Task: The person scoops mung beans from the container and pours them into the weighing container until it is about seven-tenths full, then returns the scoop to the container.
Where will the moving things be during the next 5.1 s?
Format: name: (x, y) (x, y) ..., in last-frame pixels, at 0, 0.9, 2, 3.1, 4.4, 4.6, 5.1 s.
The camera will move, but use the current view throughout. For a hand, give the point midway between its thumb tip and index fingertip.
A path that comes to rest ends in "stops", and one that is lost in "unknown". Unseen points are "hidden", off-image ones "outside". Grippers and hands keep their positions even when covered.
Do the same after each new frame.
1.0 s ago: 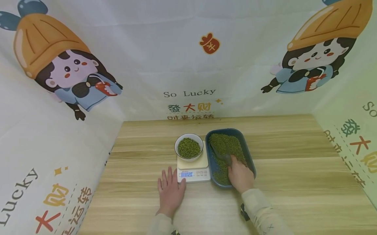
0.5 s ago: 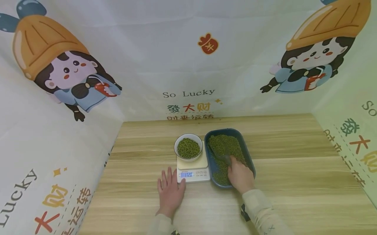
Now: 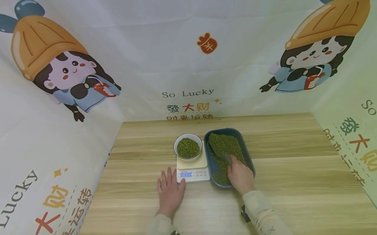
translucent plastic scoop: (221, 150) (220, 146) (221, 144) (207, 140) (201, 139) stops
right hand: (222, 157) (222, 156) (222, 154) (214, 140) (208, 139) stops

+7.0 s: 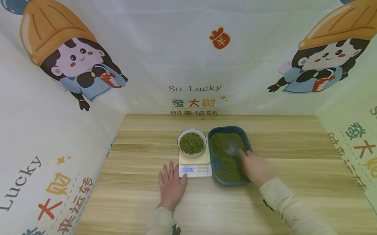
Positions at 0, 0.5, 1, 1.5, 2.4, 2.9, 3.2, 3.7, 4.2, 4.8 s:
translucent plastic scoop: (234, 149) (229, 148) (228, 149) (227, 148) (225, 144) (226, 142) (227, 141) (230, 139) (226, 129) (213, 133)
right hand: (233, 152) (227, 154) (227, 154) (227, 154) (228, 153) (229, 152) (229, 151) (232, 148) (233, 138) (220, 134)

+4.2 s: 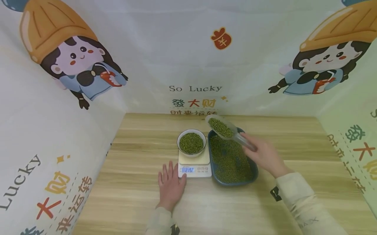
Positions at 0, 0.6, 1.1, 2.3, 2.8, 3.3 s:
translucent plastic scoop: (226, 129) (212, 134) (208, 136) (210, 133) (218, 133) hidden
right hand: (233, 139) (220, 134) (216, 134) (216, 134) (223, 136) unknown

